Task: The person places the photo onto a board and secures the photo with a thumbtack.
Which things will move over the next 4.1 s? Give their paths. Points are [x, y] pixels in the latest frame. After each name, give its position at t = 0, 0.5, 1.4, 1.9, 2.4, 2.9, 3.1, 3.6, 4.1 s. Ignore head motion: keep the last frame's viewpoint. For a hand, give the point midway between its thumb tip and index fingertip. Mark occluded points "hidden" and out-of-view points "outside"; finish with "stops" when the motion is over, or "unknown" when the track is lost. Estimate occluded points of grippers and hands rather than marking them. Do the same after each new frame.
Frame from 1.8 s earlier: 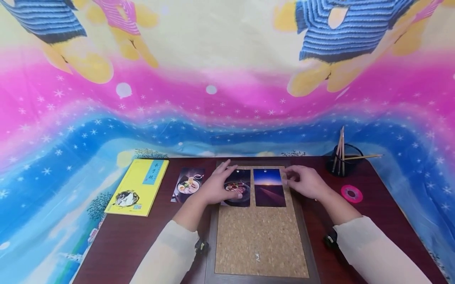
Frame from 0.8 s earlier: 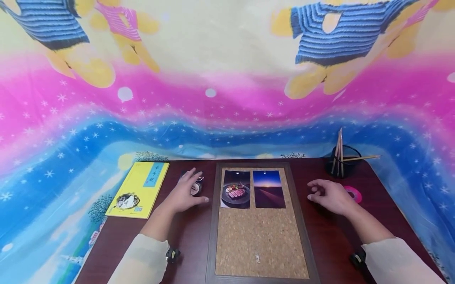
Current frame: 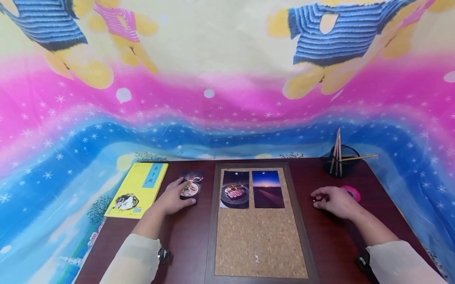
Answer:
ramen bowl photo: [189, 188] [190, 192] [192, 194] [191, 195] [191, 195] [189, 193] [188, 193] [192, 193] [203, 197]
left hand: [193, 191] [190, 193] [192, 200] [191, 197] [190, 197] [188, 196] [187, 195] [193, 195] [204, 198]

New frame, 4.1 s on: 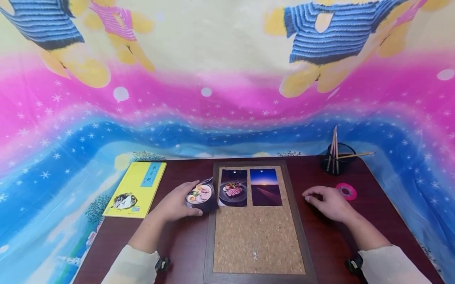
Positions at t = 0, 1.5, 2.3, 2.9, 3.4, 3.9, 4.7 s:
ramen bowl photo: [201, 195] [238, 215] [248, 225] [251, 229] [253, 234] stops
small thumbtack: hidden hidden [275, 201] [271, 202] [264, 203] [255, 206] [251, 211]
left hand: [202, 197] [238, 216] [248, 225] [251, 229] [251, 233] [254, 237] [255, 240]
right hand: [309, 198] [289, 200] [278, 201] [273, 202] [265, 204] [258, 205] [253, 212]

